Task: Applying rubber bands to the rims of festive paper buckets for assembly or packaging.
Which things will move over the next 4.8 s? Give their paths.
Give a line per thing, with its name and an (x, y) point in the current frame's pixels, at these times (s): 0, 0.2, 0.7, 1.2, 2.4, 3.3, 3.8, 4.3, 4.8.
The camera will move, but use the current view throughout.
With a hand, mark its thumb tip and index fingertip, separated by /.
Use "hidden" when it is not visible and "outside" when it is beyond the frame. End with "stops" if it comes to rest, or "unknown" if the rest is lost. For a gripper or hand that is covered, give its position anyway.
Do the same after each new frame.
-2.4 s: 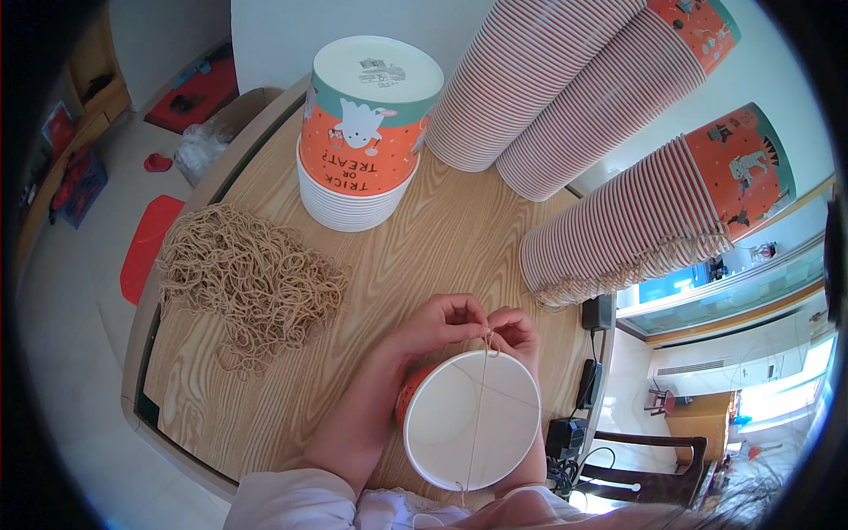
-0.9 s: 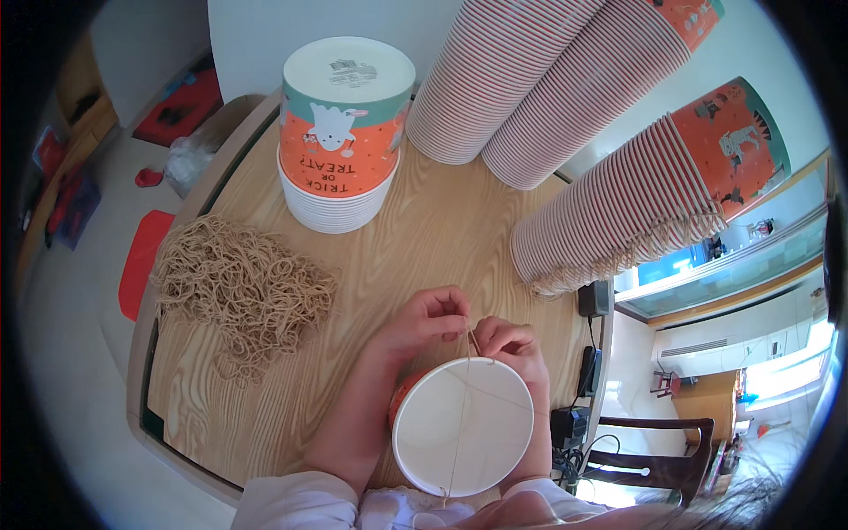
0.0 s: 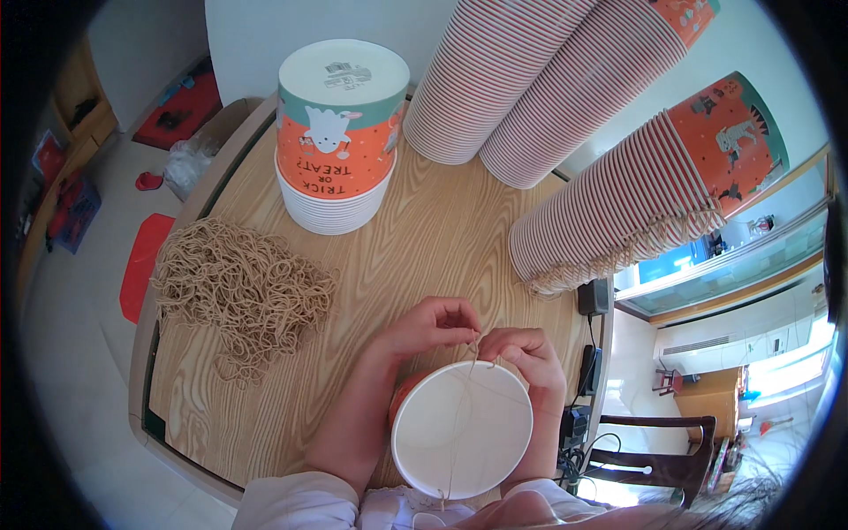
orange Halloween paper bucket: (460, 429) (458, 434) (455, 433) (439, 437) (411, 459) (584, 318) hidden (753, 125) (734, 137)
tan twine strand: (465, 395) (466, 397) (444, 394) (437, 421) (405, 459) (546, 331) hidden hidden hidden
left hand: (473, 335)/(474, 330) (468, 335)/(469, 331) (445, 314)/(445, 310) (425, 357)/(419, 332) (347, 430)/(359, 399) (399, 429)/(416, 353) unknown
right hand: (507, 352)/(488, 360) (506, 359)/(489, 368) (508, 383)/(503, 368) (450, 432)/(441, 384) (486, 405)/(487, 374) (613, 340)/(626, 288) unknown

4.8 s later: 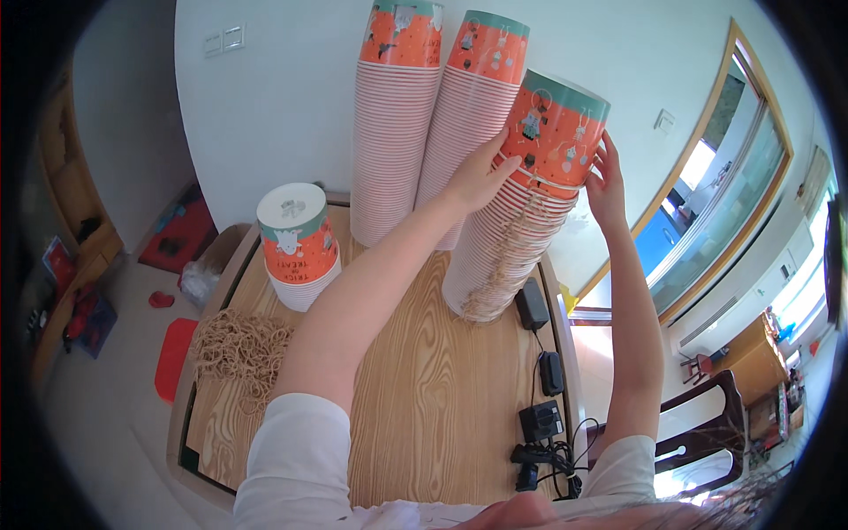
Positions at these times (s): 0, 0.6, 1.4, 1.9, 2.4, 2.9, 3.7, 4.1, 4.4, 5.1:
orange Halloween paper bucket: (297, 233) (297, 233) (307, 230) (304, 200) (365, 351) (371, 377) (356, 376) (359, 375) stops
tan twine strand: hidden hidden hidden hidden hidden (252, 393) (180, 330) (197, 290) (139, 266) (374, 351)
left hand: (517, 160)/(506, 131) (441, 224)/(438, 192) (269, 254)/(269, 259) (256, 226)/(258, 228) (261, 342)/(257, 337) (251, 398)/(247, 397) (167, 322)/(164, 319) (145, 212)/(151, 210) (99, 154)/(106, 153) (371, 357)/(368, 350)
right hand: (591, 174)/(603, 131) (596, 184)/(613, 144) (349, 259)/(348, 261) (345, 225)/(344, 228) (430, 342)/(425, 342) (440, 372)/(426, 376) (420, 384)/(409, 369) (419, 382)/(410, 364) (417, 378)/(410, 361) (391, 361)/(390, 333)

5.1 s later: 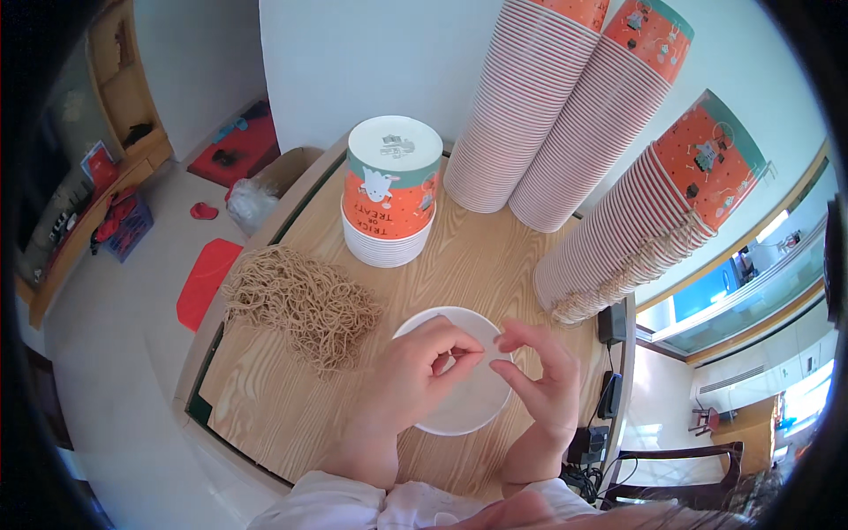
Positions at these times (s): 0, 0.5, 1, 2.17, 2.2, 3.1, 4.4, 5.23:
orange Halloween paper bucket: (453, 371) (453, 371) (453, 371) (453, 371) (453, 371) (457, 362) (447, 345) (446, 340)
tan twine strand: (480, 352) (491, 347) (388, 363) (386, 360) (388, 361) (466, 324) hidden hidden
left hand: (474, 359)/(473, 350) (486, 354)/(487, 347) (492, 351)/(492, 342) (495, 352)/(494, 346) (495, 353)/(494, 347) (461, 333)/(456, 331) (458, 303)/(458, 311) (454, 294)/(456, 301)
right hand: (494, 367)/(505, 335) (498, 353)/(504, 347) (504, 349)/(508, 348) (506, 354)/(511, 340) (506, 353)/(511, 340) (502, 335)/(499, 316) (522, 346)/(518, 314) unknown

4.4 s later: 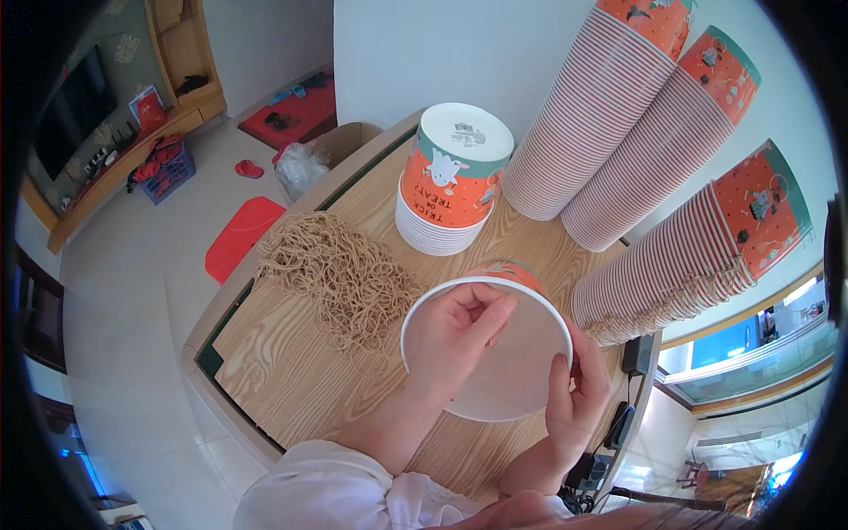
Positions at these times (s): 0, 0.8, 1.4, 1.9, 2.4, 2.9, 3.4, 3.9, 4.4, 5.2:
orange Halloween paper bucket: (488, 343) (487, 338) (486, 334) (500, 331) (485, 366) (485, 366) (485, 366) (482, 363) (478, 353) (477, 353)
tan twine strand: hidden hidden hidden (534, 316) (532, 344) (425, 365) (425, 366) (423, 360) (422, 369) (421, 367)
left hand: (508, 302)/(507, 310) (506, 292)/(507, 300) (529, 325)/(531, 323) (521, 319)/(524, 323) (529, 345)/(524, 344) (534, 357)/(534, 352) (545, 363)/(542, 356) (529, 348)/(524, 342) (531, 341)/(529, 335) (527, 335)/(529, 326)

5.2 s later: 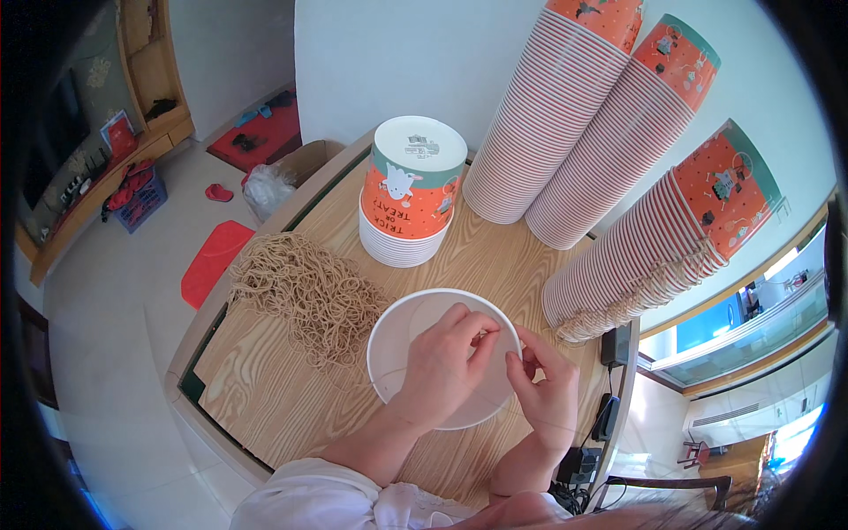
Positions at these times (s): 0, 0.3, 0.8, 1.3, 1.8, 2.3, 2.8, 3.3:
orange Halloween paper bucket: (444, 359) (444, 360) (444, 358) (444, 347) (499, 311) (494, 309) (483, 320) (487, 318)
tan twine strand: (391, 378) (390, 377) (391, 375) (394, 369) (447, 364) (502, 356) (513, 351) (517, 351)
left hand: (493, 338)/(494, 329) (496, 341)/(497, 333) (494, 339)/(497, 330) (493, 335)/(492, 329) (488, 332)/(489, 345) (498, 346)/(496, 351) (494, 343)/(490, 350) (495, 342)/(488, 351)
right hand: (512, 360)/(516, 329) (512, 360)/(516, 326) (511, 361)/(516, 324) (500, 366)/(509, 326) (504, 366)/(514, 336) (508, 363)/(516, 354) (516, 359)/(530, 335) (516, 358)/(525, 344)

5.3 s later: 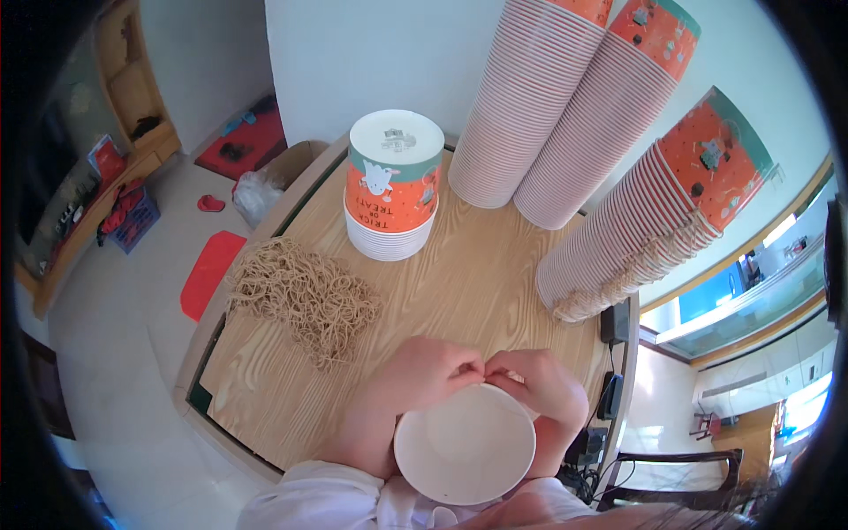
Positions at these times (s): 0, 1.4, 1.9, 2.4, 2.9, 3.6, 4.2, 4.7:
orange Halloween paper bucket: (465, 444) (490, 429) stops
tan twine strand: (484, 376) (500, 352) stops
left hand: (477, 379)/(477, 372) (502, 353)/(506, 360) (503, 348)/(506, 359) (500, 344)/(503, 352) (502, 349)/(505, 354) (505, 352)/(506, 357) (501, 344)/(502, 350) (499, 342)/(503, 349)
right hand: (492, 380)/(488, 372) (523, 325)/(512, 323) (512, 334)/(505, 334) (532, 322)/(509, 325) (510, 331)/(503, 337) (516, 324)/(509, 338) (504, 334)/(499, 331) (515, 326)/(498, 323)

